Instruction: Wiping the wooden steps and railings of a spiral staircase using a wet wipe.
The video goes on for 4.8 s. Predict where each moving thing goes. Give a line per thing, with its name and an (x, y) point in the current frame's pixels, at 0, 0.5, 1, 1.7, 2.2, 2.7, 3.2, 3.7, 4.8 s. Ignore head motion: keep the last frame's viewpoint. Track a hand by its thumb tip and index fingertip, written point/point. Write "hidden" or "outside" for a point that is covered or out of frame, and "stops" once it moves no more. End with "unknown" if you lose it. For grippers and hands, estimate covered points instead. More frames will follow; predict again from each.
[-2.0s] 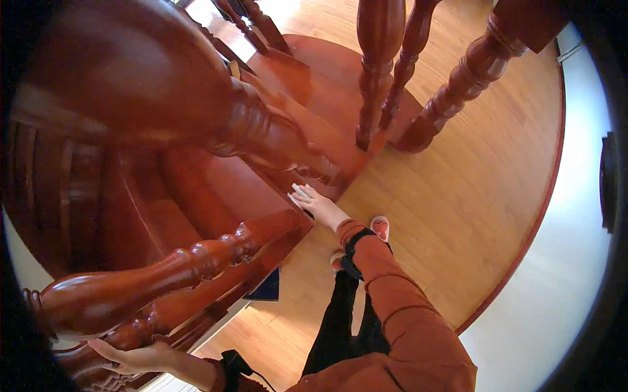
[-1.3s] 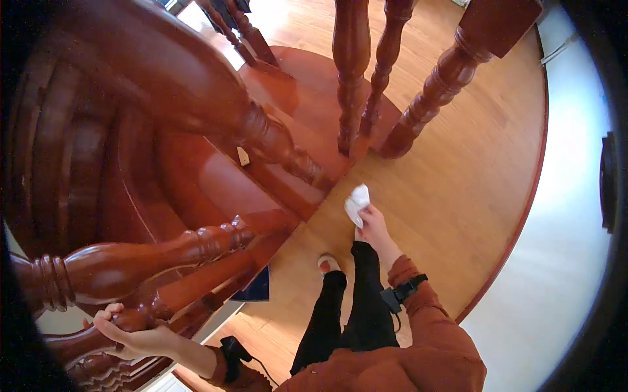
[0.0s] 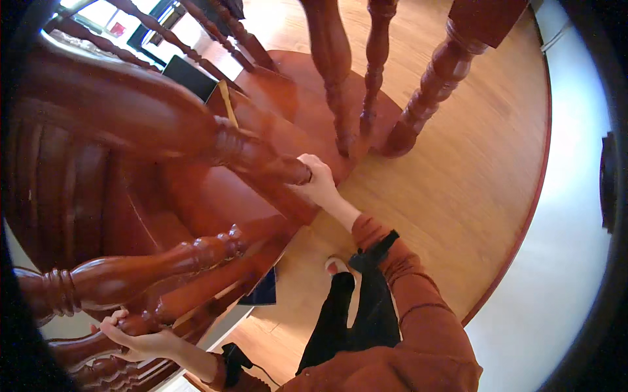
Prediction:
white wet wipe: (306, 160) (281, 215) (240, 224) (302, 224) (364, 186) (341, 141) (342, 139) (380, 129) (375, 125)
left hand: (104, 322)/(118, 320) (104, 318)/(96, 316) (113, 303)/(100, 306) (112, 300)/(99, 301) (110, 314)/(101, 312) (112, 338)/(111, 341) (105, 335)/(103, 350) (101, 336)/(97, 349) (90, 318)/(86, 329)
right hand: (289, 181)/(293, 159) (297, 227)/(286, 205) (251, 247)/(245, 233) (308, 240)/(302, 220) (371, 196)/(360, 176) (341, 155)/(335, 128) (324, 140)/(336, 129) (369, 134)/(375, 117) (362, 113)/(376, 115)

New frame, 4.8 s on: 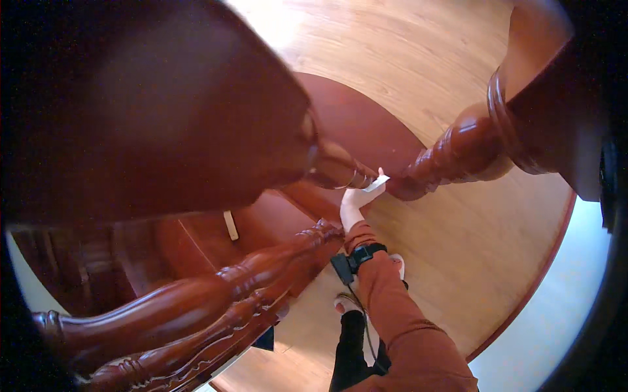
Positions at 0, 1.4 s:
white wet wipe: (376, 183) (212, 254)
right hand: (360, 169)/(378, 168) (170, 282)/(166, 227)

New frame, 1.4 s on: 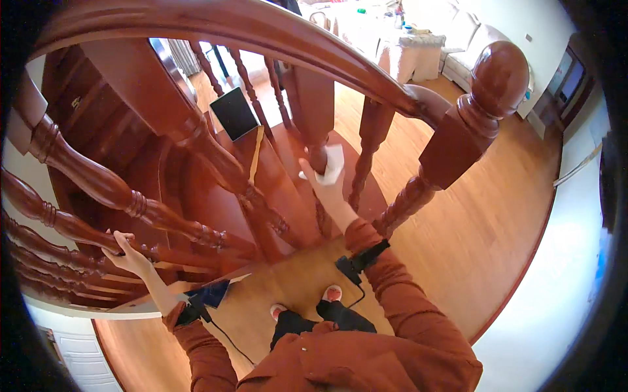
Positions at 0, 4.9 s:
white wet wipe: (332, 164) (335, 312)
right hand: (298, 165)/(313, 147) (336, 308)/(339, 311)

